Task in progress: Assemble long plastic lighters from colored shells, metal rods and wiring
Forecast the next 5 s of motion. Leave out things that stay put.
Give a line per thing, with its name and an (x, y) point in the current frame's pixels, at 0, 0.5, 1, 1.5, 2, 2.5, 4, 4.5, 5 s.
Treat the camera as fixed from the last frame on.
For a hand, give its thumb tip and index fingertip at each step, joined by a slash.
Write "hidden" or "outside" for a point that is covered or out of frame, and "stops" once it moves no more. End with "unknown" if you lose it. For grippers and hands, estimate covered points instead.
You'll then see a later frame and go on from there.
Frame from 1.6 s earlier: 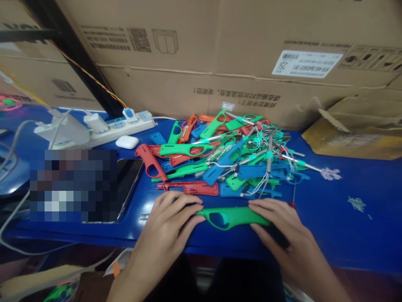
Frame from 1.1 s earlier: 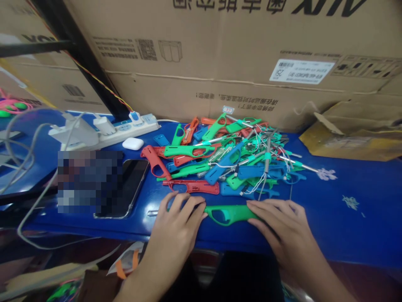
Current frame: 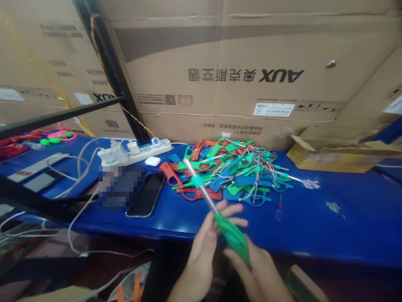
green long-neck lighter: (222, 221) (211, 222) (219, 215) (229, 227) (235, 224) (241, 230) (206, 188) (204, 187) (196, 185)
left hand: (211, 223)/(226, 203) (210, 214)/(222, 227) (226, 218)/(227, 215) (236, 229)/(231, 216) (242, 231)/(240, 218) (244, 242)/(240, 215) (209, 182)/(217, 186) (206, 181)/(214, 185) (196, 182)/(201, 182)
right hand: (229, 251)/(223, 236) (233, 234)/(226, 256) (219, 202)/(216, 202) (228, 213)/(224, 219) (234, 207)/(233, 209) (241, 214)/(226, 220) (338, 215)/(345, 221) (356, 219)/(353, 224) (211, 215)/(210, 223)

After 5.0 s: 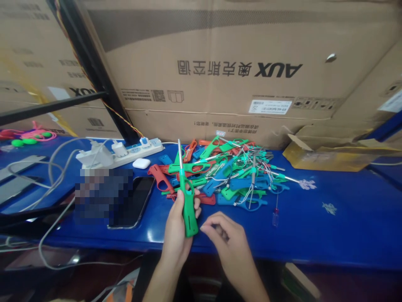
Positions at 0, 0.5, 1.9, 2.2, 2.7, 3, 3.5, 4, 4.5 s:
green long-neck lighter: (186, 191) (185, 188) (209, 201) (206, 200) (203, 199) (196, 198) stops
small red-handled screwdriver: (276, 211) (276, 211) (276, 211) (276, 211) (276, 211) (280, 212) (328, 228) (268, 222) (263, 222)
left hand: (187, 188)/(193, 186) (186, 187)/(196, 190) (204, 194)/(198, 185) (215, 201)/(198, 188) (213, 200)/(196, 187) (207, 197)/(188, 180) (205, 195)/(185, 178) stops
right hand: (203, 224)/(202, 233) (197, 225)/(195, 234) (248, 235)/(246, 222) (249, 237)/(243, 223) (263, 227)/(268, 210) (278, 215)/(281, 212) (326, 226)/(335, 229) (272, 213)/(270, 220) (263, 214)/(262, 216)

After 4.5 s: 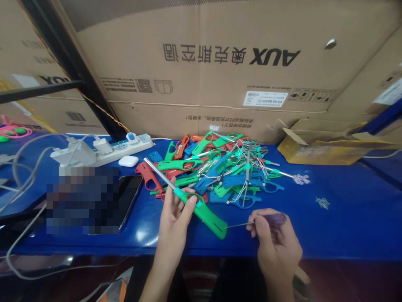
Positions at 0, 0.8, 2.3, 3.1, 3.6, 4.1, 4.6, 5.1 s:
green long-neck lighter: (186, 198) (186, 198) (187, 197) (185, 198) (182, 197) (180, 199) (185, 201) (175, 199)
small red-handled screwdriver: (256, 222) (257, 221) (254, 226) (253, 216) (253, 222) (250, 218) (249, 220) (246, 215)
left hand: (194, 195)/(177, 178) (194, 196)/(175, 177) (195, 196)/(176, 176) (195, 198)/(176, 176) (193, 195)/(175, 177) (192, 198)/(185, 192) (191, 199)/(190, 195) (185, 197)/(183, 193)
right hand: (257, 214)/(256, 215) (258, 217)/(274, 199) (261, 226)/(263, 213) (267, 209)/(265, 190) (262, 219)/(264, 205) (268, 218)/(266, 194) (256, 213)/(256, 197) (260, 212)/(257, 193)

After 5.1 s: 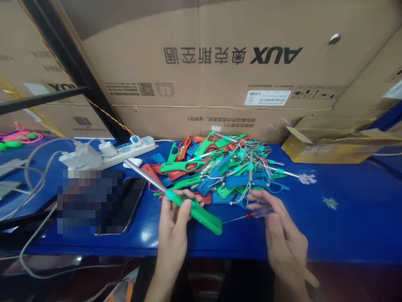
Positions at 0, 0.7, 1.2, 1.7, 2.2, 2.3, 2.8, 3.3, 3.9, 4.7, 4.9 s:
small red-handled screwdriver: (249, 216) (248, 215) (248, 219) (247, 219) (249, 220) (249, 216) (246, 217) (245, 217) (246, 223) (251, 223) (293, 224)
right hand: (264, 212)/(260, 193) (264, 212)/(264, 188) (259, 216)/(257, 201) (257, 216)/(255, 199) (261, 219)/(261, 201) (266, 217)/(266, 193) (261, 221)/(258, 201) (255, 217)/(252, 210) (250, 228)/(260, 224) (255, 221)/(265, 219) (293, 225)/(304, 224)

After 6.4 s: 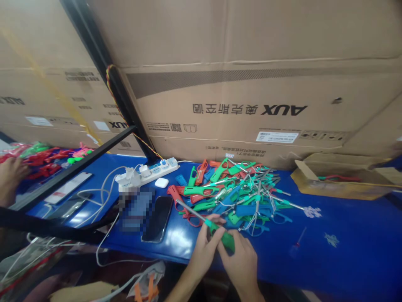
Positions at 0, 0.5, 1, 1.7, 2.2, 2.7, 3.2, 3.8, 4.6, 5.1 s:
green long-neck lighter: (214, 226) (238, 227) (252, 219) (255, 217) (253, 216) (373, 168) (343, 179) hidden hidden hidden
green plastic half shell: (197, 190) (197, 190) (197, 190) (197, 190) (197, 190) (197, 190) (197, 190) (197, 190) (200, 187) (219, 236)
left hand: (222, 226)/(221, 217) (215, 232)/(215, 222) (199, 222)/(200, 224) (199, 224)/(200, 226) (200, 224)/(199, 228) (200, 224)/(199, 226) (199, 227)/(200, 229) (201, 230)/(203, 230) (209, 186)/(209, 184) (217, 233)/(220, 227)
right hand: (221, 235)/(226, 238) (240, 236)/(243, 240) (257, 228)/(258, 225) (259, 227)/(260, 224) (254, 225)/(256, 221) (386, 152)/(384, 159) (398, 134)/(369, 140) (263, 233)/(258, 230) (249, 237)/(238, 233) (244, 241)/(239, 225)

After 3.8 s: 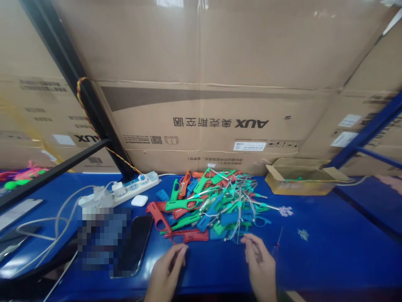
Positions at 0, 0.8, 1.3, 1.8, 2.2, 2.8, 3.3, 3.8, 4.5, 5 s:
green plastic half shell: (180, 205) (184, 202) (206, 255) (204, 259) (207, 257) (211, 260) (208, 260) (207, 261) (209, 260) (212, 258)
metal rod with green collar and wires: (240, 206) (240, 206) (240, 206) (240, 206) (240, 210) (265, 203) (207, 266) (194, 253) stops
left hand: (186, 251)/(189, 250) (192, 198)/(192, 196) (203, 249)/(206, 243) (179, 252)/(188, 241) (203, 276)/(204, 261) (199, 263)/(197, 237) (200, 297)/(206, 267) (184, 260)/(192, 249) (186, 256)/(192, 249) (189, 257)/(194, 251)
right hand: (248, 241)/(244, 238) (236, 248)/(224, 246) (231, 253)/(225, 237) (224, 259)/(222, 250) (243, 221)/(245, 222) (274, 223)/(271, 221) (209, 279)/(202, 274) (219, 262)/(217, 258) (218, 267)/(218, 263) (216, 262)/(215, 258)

